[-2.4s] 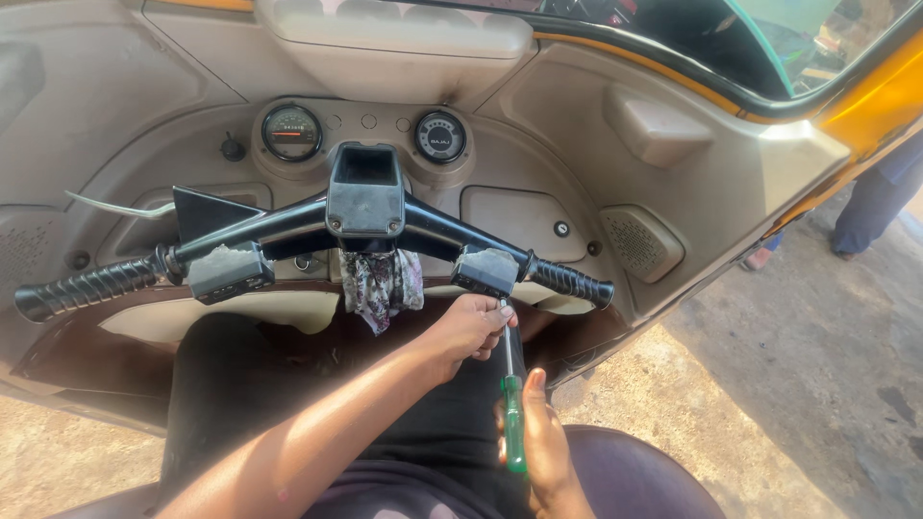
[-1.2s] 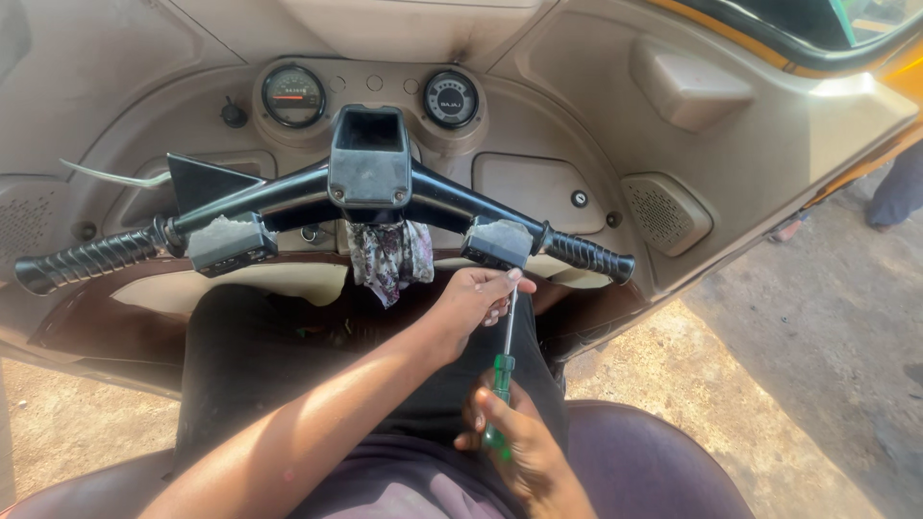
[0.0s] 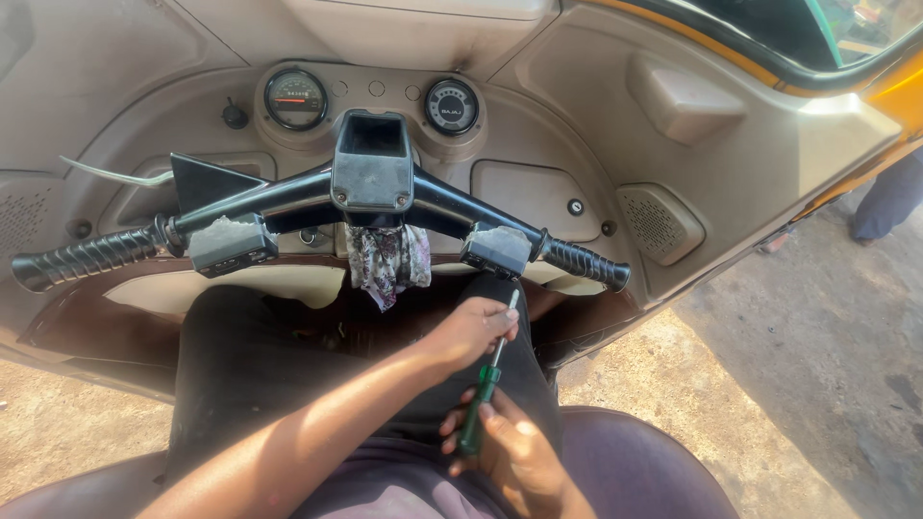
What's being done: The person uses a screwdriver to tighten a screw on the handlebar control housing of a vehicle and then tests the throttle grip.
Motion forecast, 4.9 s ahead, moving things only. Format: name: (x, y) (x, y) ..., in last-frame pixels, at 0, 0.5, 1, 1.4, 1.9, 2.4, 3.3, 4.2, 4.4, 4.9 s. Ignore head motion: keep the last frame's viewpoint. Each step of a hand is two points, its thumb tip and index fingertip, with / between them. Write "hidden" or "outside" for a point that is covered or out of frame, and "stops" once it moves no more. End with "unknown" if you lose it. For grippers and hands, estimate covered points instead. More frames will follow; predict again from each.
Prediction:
green-handled screwdriver: (490, 372) (492, 371) (491, 368) (487, 368) (489, 369) (490, 369) (496, 365) (496, 367) (512, 368) (498, 368)
left hand: (518, 312)/(510, 340) (515, 308)/(503, 336) (514, 304)/(506, 333) (511, 306)/(501, 335) (514, 307)/(503, 336) (515, 306)/(505, 336) (516, 321)/(505, 350) (513, 316)/(509, 346) (519, 301)/(520, 325) (511, 291)/(517, 312)
right hand: (486, 404)/(465, 397) (485, 399)/(465, 398) (484, 397)/(463, 395) (478, 395)/(459, 395) (485, 393)/(461, 394) (486, 393)/(462, 394) (505, 386)/(469, 375) (494, 402)/(480, 393) (479, 391)/(483, 391) (489, 400)/(478, 400)

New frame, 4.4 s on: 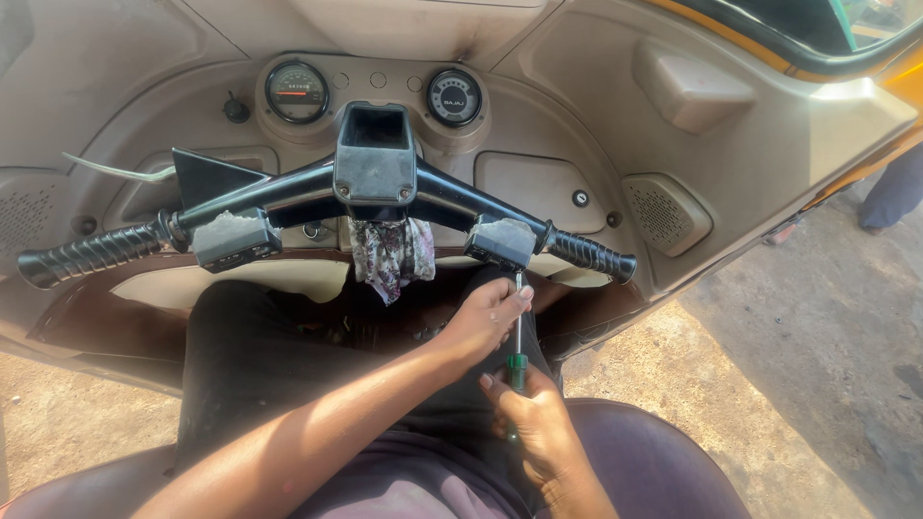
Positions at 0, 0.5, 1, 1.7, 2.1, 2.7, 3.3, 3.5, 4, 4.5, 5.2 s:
green-handled screwdriver: (518, 359) (504, 359) (496, 354) (503, 360) (499, 362) (477, 353) (484, 355) (484, 356) (499, 360) stops
left hand: (525, 291)/(526, 316) (516, 282)/(523, 302) (519, 278)/(523, 298) (529, 288)/(522, 318) (525, 291)/(523, 321) (515, 297)/(508, 325) (519, 301)/(510, 327) (518, 297)/(510, 325) (525, 293)/(518, 319) (526, 289)/(520, 313) (524, 273)/(526, 288)
right hand: (484, 382)/(488, 382) (494, 392)/(483, 391) (491, 398)/(473, 372) (484, 407)/(459, 386) (487, 413)/(466, 384) (457, 408)/(442, 383) (439, 401)/(457, 385) (456, 399)/(449, 390) (482, 406)/(476, 411) (503, 404)/(462, 400) (467, 406)/(468, 414)

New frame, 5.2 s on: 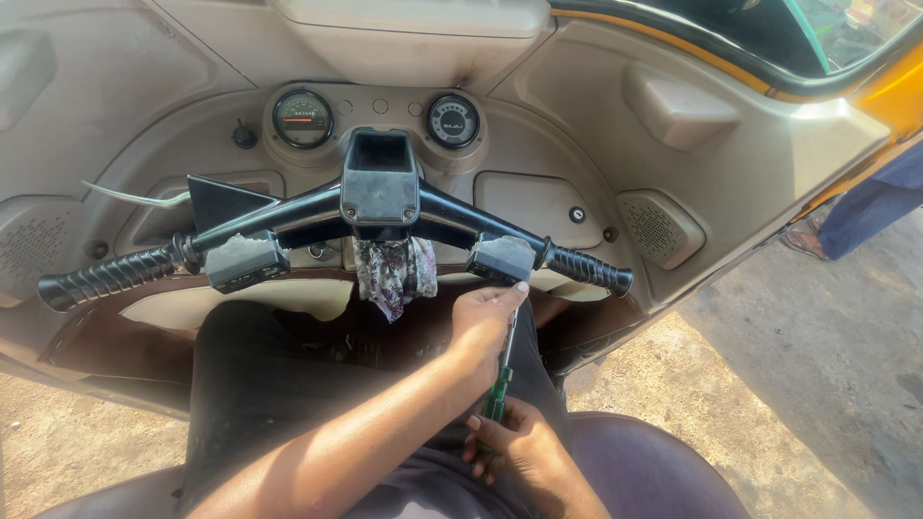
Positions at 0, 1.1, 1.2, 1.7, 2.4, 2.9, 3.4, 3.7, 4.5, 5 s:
green-handled screwdriver: (505, 372) (658, 327) (680, 287) (570, 142) stops
right hand: (470, 417)/(471, 425) (624, 360)/(617, 378) (638, 309)/(625, 321) (552, 166)/(551, 182) (549, 173)/(550, 188) stops

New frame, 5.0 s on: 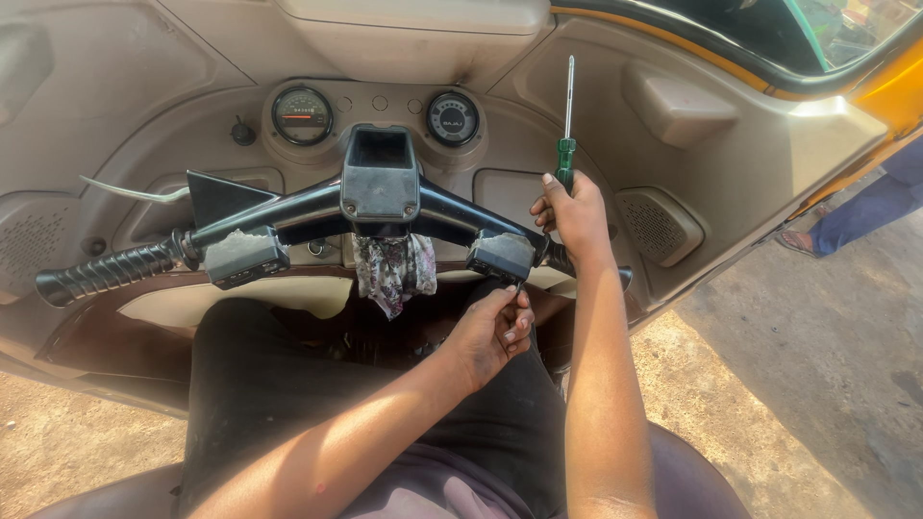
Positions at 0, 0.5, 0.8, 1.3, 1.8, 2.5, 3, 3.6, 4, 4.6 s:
green-handled screwdriver: (567, 146) (589, 161) (569, 186) (572, 181) (598, 172) (596, 217) (595, 203) (597, 194) (594, 196) (597, 188)
small dark screw: (518, 288) (518, 320) (523, 331) (447, 273) hidden hidden hidden hidden hidden hidden
left hand: (513, 287)/(520, 305) (512, 326)/(516, 339) (508, 335)/(512, 329) (434, 274)/(437, 269) (420, 311)/(415, 313) (382, 490)/(392, 496) (378, 482)/(382, 491) (380, 473)/(381, 480) (382, 470)/(383, 478) (402, 471)/(397, 470)
right hand: (548, 174)/(547, 189) (574, 196)/(573, 204) (568, 218)/(573, 225) (565, 214)/(574, 222) (584, 204)/(586, 206) (586, 244)/(591, 247) (580, 223)/(589, 233) (582, 223)/(590, 229) (584, 227)/(591, 232) (586, 215)/(597, 221)

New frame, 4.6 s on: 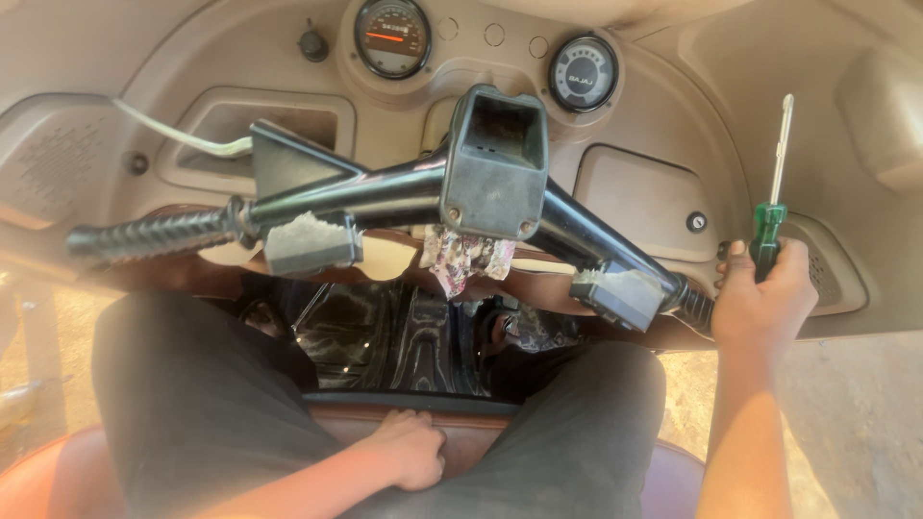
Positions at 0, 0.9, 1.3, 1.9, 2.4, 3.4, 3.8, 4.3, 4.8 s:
green-handled screwdriver: (772, 213) (766, 216) (776, 228) (503, 432) (520, 402) (545, 388) (552, 385) (536, 397) (546, 396)
left hand: (437, 461)/(428, 451) (449, 486)/(445, 489) (465, 420)/(460, 425) (545, 373)/(551, 338) (565, 333)/(565, 327) (562, 328)/(551, 366) (563, 315)/(569, 341) (577, 306)/(576, 339) (565, 299)/(584, 329)
right hand: (740, 243)/(751, 256) (734, 246)/(748, 256) (734, 250)/(747, 275) (503, 447)/(468, 451) (521, 428)/(484, 433) (536, 391)/(524, 424) (537, 391)/(534, 399) (552, 397)/(518, 429) (566, 387)/(530, 414)

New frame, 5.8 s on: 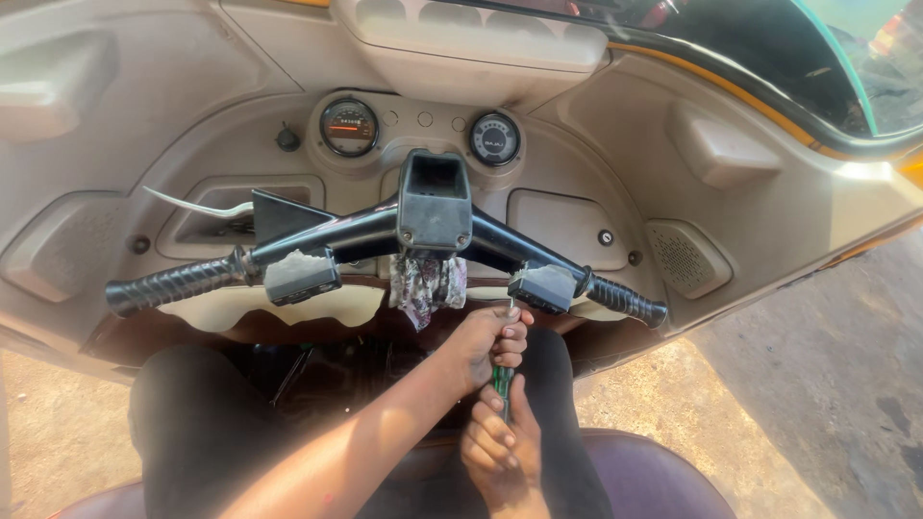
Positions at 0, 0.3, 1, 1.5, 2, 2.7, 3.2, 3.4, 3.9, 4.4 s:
green-handled screwdriver: (503, 375) (494, 368) (509, 363) (512, 369) (493, 379) (492, 369) (489, 368) (496, 384) (476, 378) (475, 391)
left hand: (515, 309)/(523, 319) (507, 295)/(520, 308) (507, 299)/(527, 315) (515, 310)/(532, 325) (508, 304)/(515, 322) (503, 332)/(506, 358) (495, 314)/(496, 344) (501, 316)/(500, 347) (503, 299)/(495, 330) (505, 301)/(503, 325)
right hand: (518, 376)/(498, 401) (513, 365)/(485, 397) (503, 353)/(498, 387) (507, 366)/(509, 387) (488, 381)/(476, 386) (501, 391)/(477, 388) (485, 372)/(470, 395) (514, 382)/(481, 405) (487, 386)/(466, 410) (486, 384)/(464, 408)

